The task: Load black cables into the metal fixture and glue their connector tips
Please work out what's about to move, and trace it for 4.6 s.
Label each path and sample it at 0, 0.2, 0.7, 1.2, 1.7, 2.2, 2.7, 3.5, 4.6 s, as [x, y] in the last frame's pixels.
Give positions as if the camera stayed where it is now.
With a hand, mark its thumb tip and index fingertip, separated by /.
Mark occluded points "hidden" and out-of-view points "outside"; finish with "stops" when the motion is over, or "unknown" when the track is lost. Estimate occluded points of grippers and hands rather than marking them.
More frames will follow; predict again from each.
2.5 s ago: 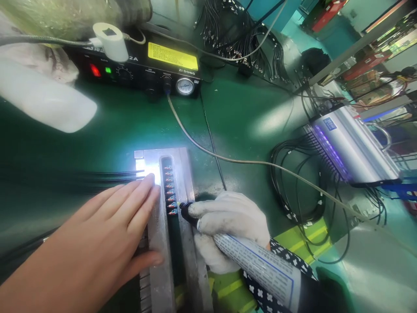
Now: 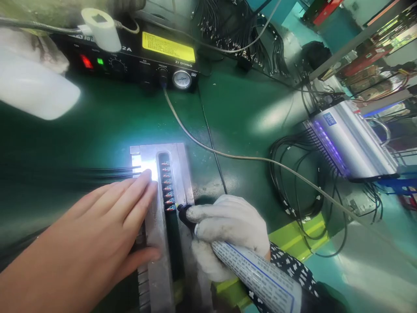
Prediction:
white glue syringe with blue print and air hose: [251, 267] [253, 269] [251, 273] [249, 268] [248, 270] [247, 270] [250, 276] [251, 288] [254, 288]
left hand: [164, 252]/[160, 183] [162, 253]/[159, 184] [162, 257]/[159, 195] [164, 309]/[161, 227] [167, 306]/[162, 227] [168, 302]/[164, 225] stops
right hand: [194, 235]/[198, 237] [200, 238]/[198, 242] [199, 237]/[199, 242] [199, 238]/[198, 238] [195, 237]/[194, 234] [197, 241]/[193, 237] [199, 244]/[198, 242] [198, 255]/[195, 252] [201, 255]/[197, 255]

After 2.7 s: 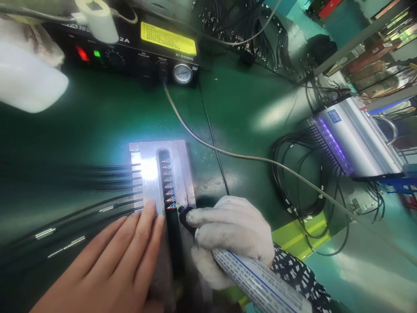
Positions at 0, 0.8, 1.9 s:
white glue syringe with blue print and air hose: [253, 277] [253, 289] [256, 290]
right hand: [201, 244]/[199, 243] [199, 255]/[196, 252] [202, 255]/[198, 256]

